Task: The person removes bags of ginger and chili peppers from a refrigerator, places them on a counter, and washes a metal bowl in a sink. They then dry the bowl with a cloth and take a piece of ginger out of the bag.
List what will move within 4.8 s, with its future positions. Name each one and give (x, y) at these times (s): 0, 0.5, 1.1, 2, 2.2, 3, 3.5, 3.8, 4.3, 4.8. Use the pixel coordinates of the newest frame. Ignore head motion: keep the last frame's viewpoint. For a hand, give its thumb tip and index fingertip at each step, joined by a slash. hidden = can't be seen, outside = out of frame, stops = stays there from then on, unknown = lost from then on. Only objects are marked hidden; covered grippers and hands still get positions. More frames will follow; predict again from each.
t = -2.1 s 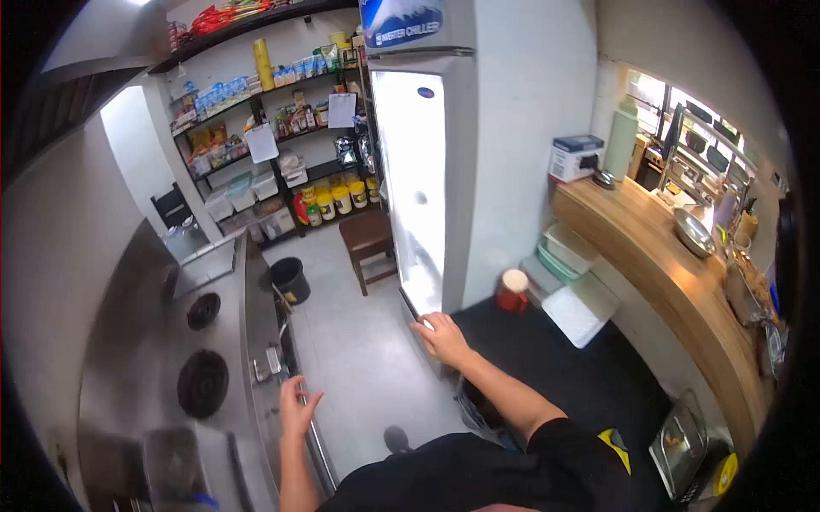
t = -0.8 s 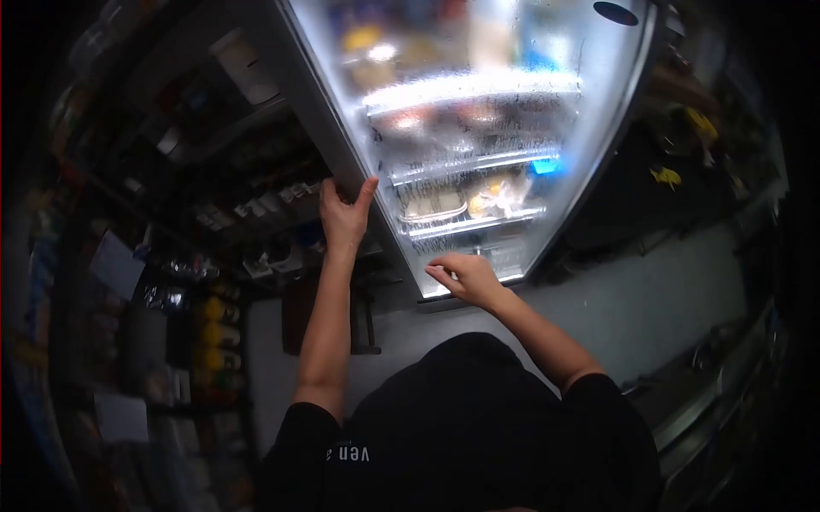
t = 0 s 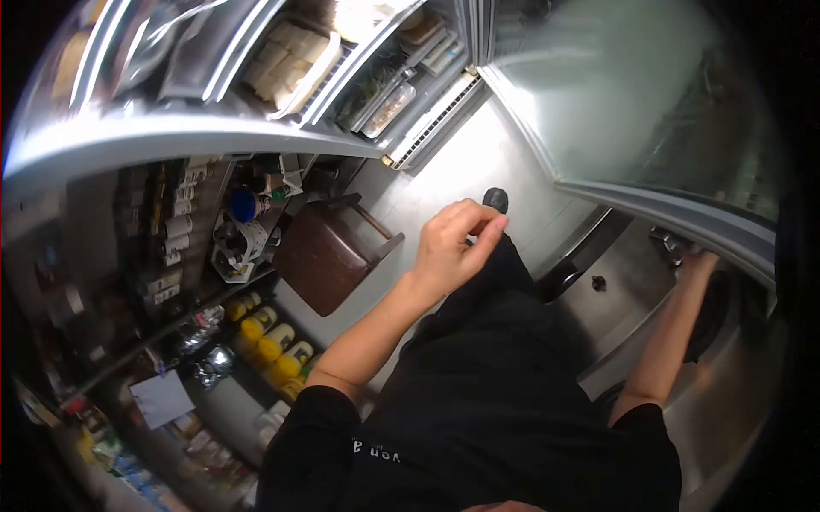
glass refrigerator door: (628, 109) (586, 98) stops
plastic bag of leafy greens: (365, 92) (365, 92) (365, 92) (365, 92) (365, 92) (365, 92) (367, 71) (368, 74) (360, 80) (370, 75)
left hand: (502, 219)/(497, 217) (394, 59)/(379, 54) unknown
right hand: (720, 210)/(710, 191) (714, 208)/(707, 196) (495, 129)/(495, 143) (432, 97)/(442, 108) (430, 76)/(438, 85) (463, 145)/(465, 151) (400, 69)/(407, 72) (415, 70)/(421, 74) (430, 88)/(440, 83) (430, 85)/(438, 74)

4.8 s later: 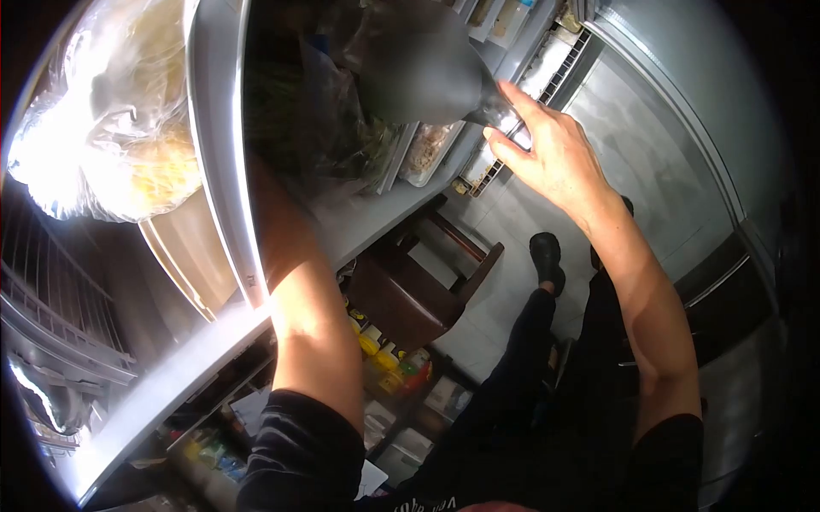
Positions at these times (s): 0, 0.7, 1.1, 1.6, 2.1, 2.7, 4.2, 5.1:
clear bag of ginger: hidden hidden hidden hidden hidden hidden (539, 228) (491, 138)
dark bottle with silver cap: (423, 70) (406, 71) (414, 59) (400, 69) (395, 70) (382, 52) (393, 58) (393, 58)
left hand: (220, 116)/(208, 110) (268, 27)/(262, 19) (266, 41)/(261, 36) (277, 24)/(273, 21) (225, 45)/(227, 41) (219, 131)/(222, 122) (410, 228)/(376, 206) (228, 113)/(203, 111)
right hand: (490, 127)/(505, 83) (445, 104)/(454, 53) (443, 103)/(454, 49) (444, 106)/(452, 49) (443, 100)/(447, 44) (440, 93)/(448, 64) (610, 204)/(557, 181) (549, 107)/(525, 85)

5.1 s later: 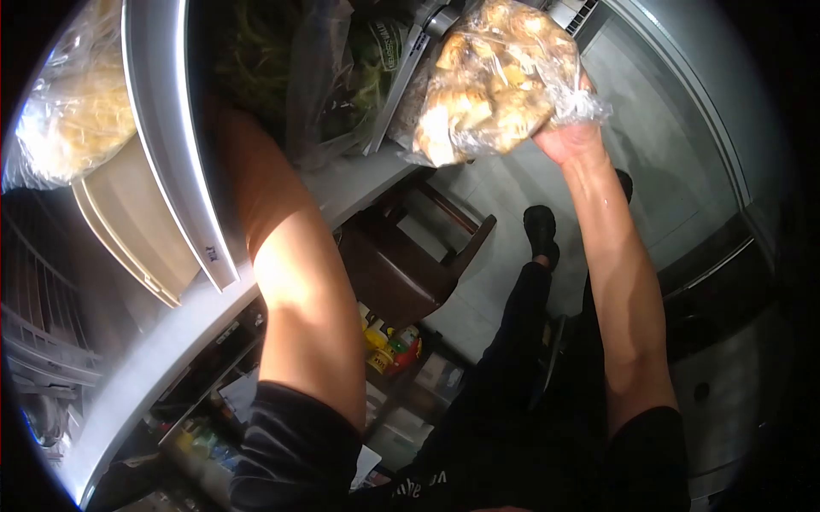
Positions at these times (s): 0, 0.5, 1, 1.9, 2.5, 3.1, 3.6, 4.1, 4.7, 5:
clear bag of ginger: (497, 87) (519, 58) (499, 60) (476, 76) (598, 188) (702, 204) (672, 298) (693, 438) outside hidden
clear bag of green chili peppers: hidden hidden hidden (401, 273) (464, 234) (507, 66) (411, 96) (491, 52) (492, 95) (495, 62)
dark bottle with silver cap: (391, 10) (391, 10) (391, 10) (391, 10) (391, 10) outside (307, 22) outside (365, 8) outside
left hand: (199, 76)/(173, 77) (213, 95)/(201, 100) (198, 115)/(198, 113) (263, 256)/(295, 282) (432, 166)/(443, 152) outside/(414, 5) (279, 37)/(318, 32) outside (457, 1)/(444, 6) outside
right hand: (564, 56)/(536, 32) (574, 60)/(538, 30) (568, 35)/(527, 17) (533, 38)/(504, 26) (634, 82)/(567, 64) (704, 126)/(655, 98) (706, 234)/(666, 210) (726, 413)/(727, 384) unknown

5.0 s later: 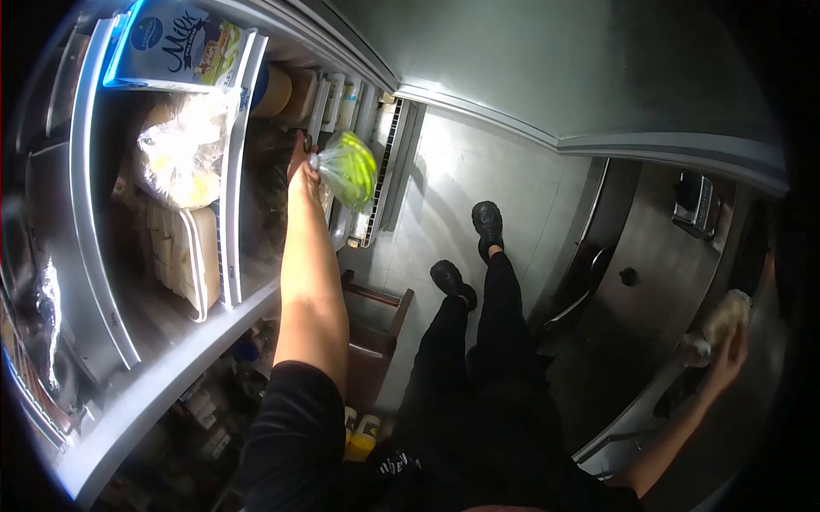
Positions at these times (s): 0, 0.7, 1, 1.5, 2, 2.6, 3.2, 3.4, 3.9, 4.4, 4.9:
clear bag of green chili peppers: (347, 169) (305, 207) (307, 201) (341, 165) (349, 164) (307, 175) (341, 213) (335, 208) (291, 175) (323, 213) (376, 295)
plastic-wrapped pack of chilies: hidden hidden hidden (334, 98) (338, 81) (321, 85) (318, 112) (321, 102) (318, 75) (264, 134) hidden
dark bottle with silver cap: (272, 151) (255, 191) (264, 190) (279, 146) (284, 139) (281, 132) (283, 137) (283, 137) (283, 137) hidden hidden
left hand: (298, 127)/(306, 135) (243, 187)/(253, 188) (257, 181)/(267, 184) (299, 142)/(313, 148) (306, 132)/(311, 149) (271, 111)/(237, 121) (303, 182)/(301, 184) (297, 181)/(289, 184) (253, 112)/(233, 113) (286, 209)/(265, 206) (365, 293)/(338, 268)
right hand: (727, 329)/(739, 317) (284, 149)/(274, 139) (286, 144)/(277, 134) (368, 105)/(358, 98) (354, 80)/(348, 76) (331, 84)/(330, 71) (337, 104)/(332, 106) (345, 96)/(332, 101) (327, 70)/(320, 63) (269, 149)/(258, 148) (599, 159)/(590, 151)

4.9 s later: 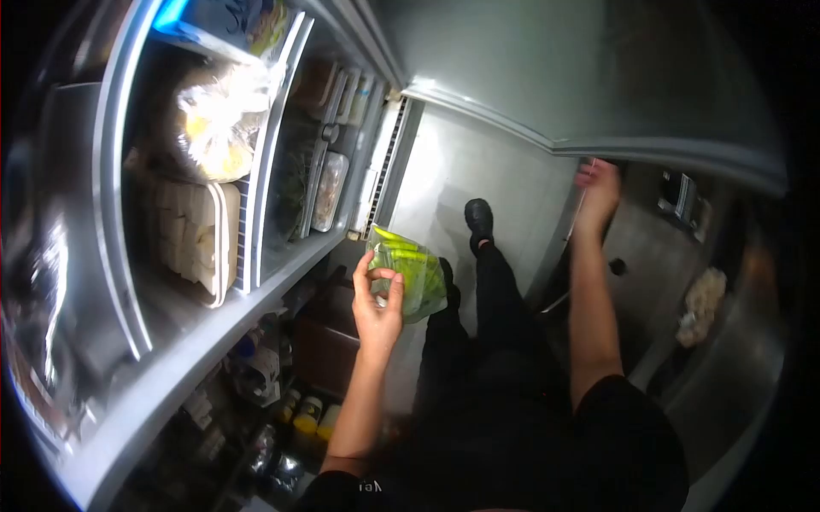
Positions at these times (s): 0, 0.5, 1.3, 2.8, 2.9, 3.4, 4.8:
clear bag of green chili peppers: (407, 275) (507, 390) (642, 325) hidden hidden hidden hidden
left hand: (397, 273)/(370, 249) (548, 389)/(552, 366) (721, 291)/(706, 242) unknown

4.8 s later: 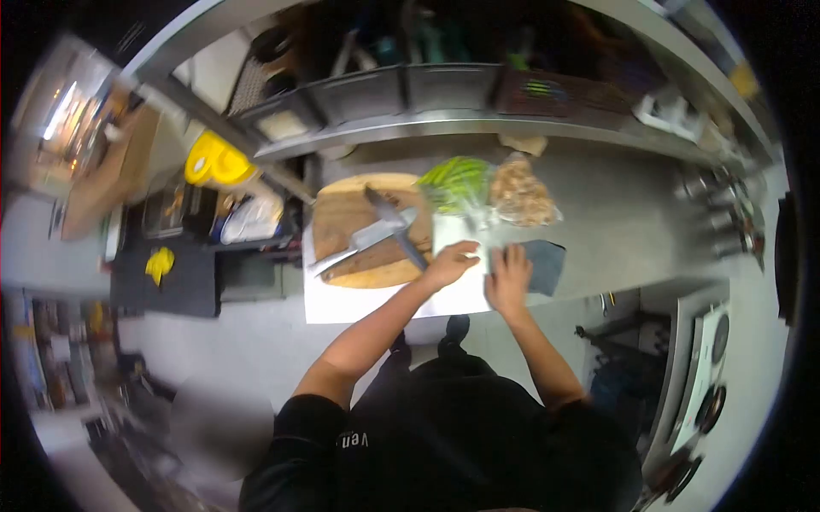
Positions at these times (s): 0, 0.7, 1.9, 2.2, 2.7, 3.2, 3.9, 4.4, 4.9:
golden fried food strip: (178, 201) (178, 201) (178, 201) (179, 199) (192, 202) (152, 223) (153, 221) (155, 216) (150, 222)
left hand: (478, 257)/(477, 244) (213, 388)/(183, 383) (150, 283)/(148, 269) (154, 274)/(155, 263) (139, 271)/(140, 262) (141, 227)/(145, 219) (144, 224)/(147, 221) (147, 220)/(149, 217) (140, 228)/(144, 223)
right hand: (491, 273)/(498, 246) (235, 314)/(215, 293) (143, 252)/(146, 249) (170, 202)/(175, 200) (185, 202)/(187, 198) (146, 227)/(148, 222) (142, 224)/(145, 216) (157, 221)/(158, 216) (142, 223)/(145, 218)

